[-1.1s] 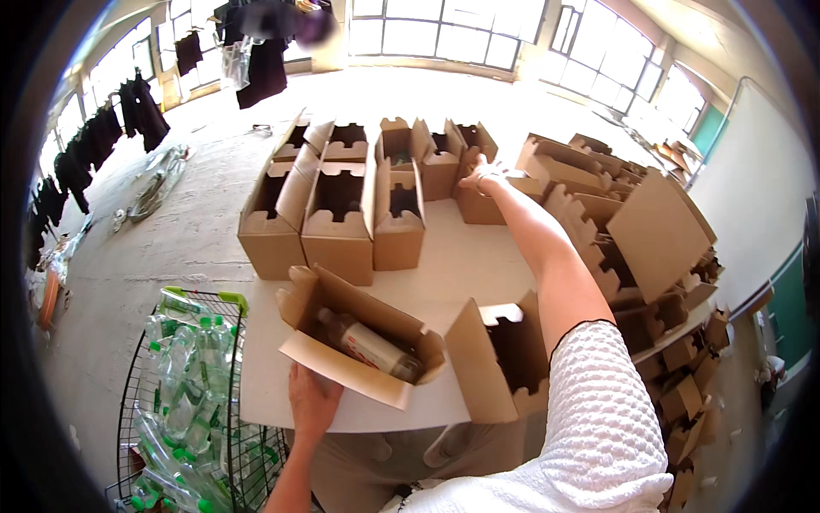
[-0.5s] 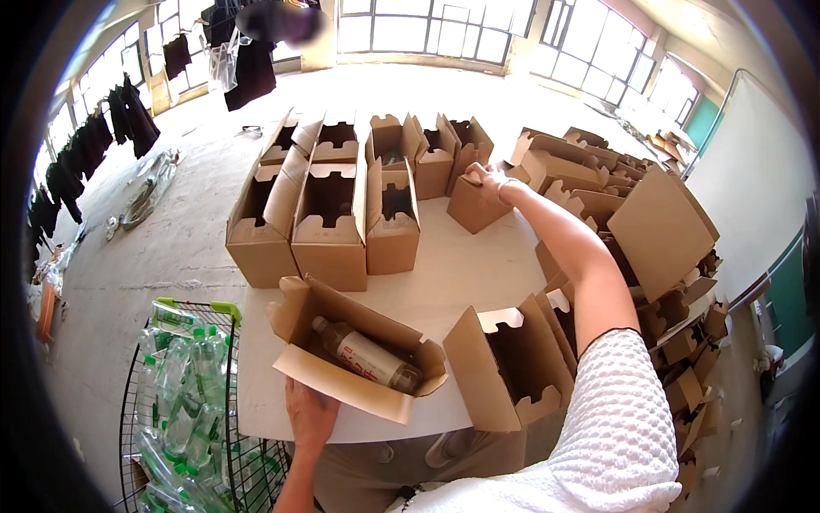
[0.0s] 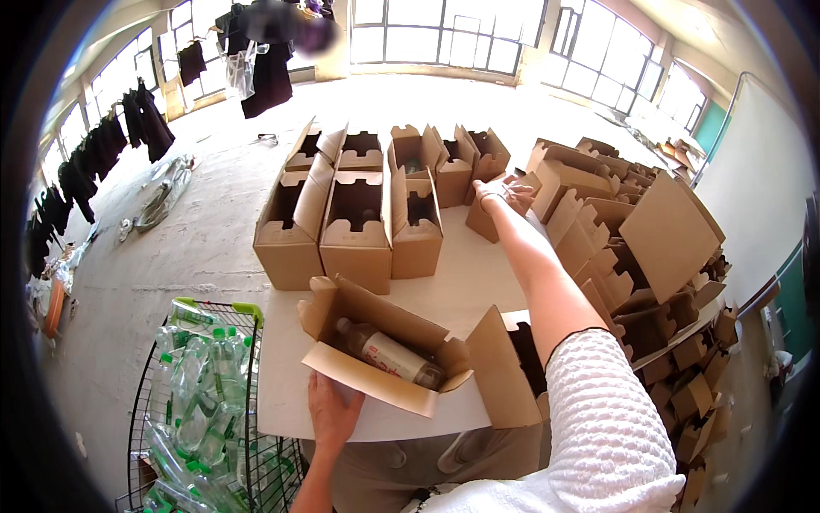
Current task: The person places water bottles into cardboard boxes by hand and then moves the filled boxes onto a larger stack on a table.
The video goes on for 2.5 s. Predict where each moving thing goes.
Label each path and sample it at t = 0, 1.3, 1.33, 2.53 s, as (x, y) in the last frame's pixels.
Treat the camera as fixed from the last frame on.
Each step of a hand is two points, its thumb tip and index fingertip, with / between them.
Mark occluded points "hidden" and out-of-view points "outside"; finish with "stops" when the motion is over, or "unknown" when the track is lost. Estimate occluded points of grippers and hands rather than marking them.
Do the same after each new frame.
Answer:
small brown cardboard box: (500, 206) (530, 199) (527, 195) (524, 182)
left hand: (363, 390)/(330, 361) (358, 398)/(340, 382) (358, 398)/(340, 382) (349, 408)/(334, 397)
right hand: (480, 183)/(522, 174) (522, 193)/(539, 168) (525, 190)/(539, 164) (508, 198)/(510, 202)

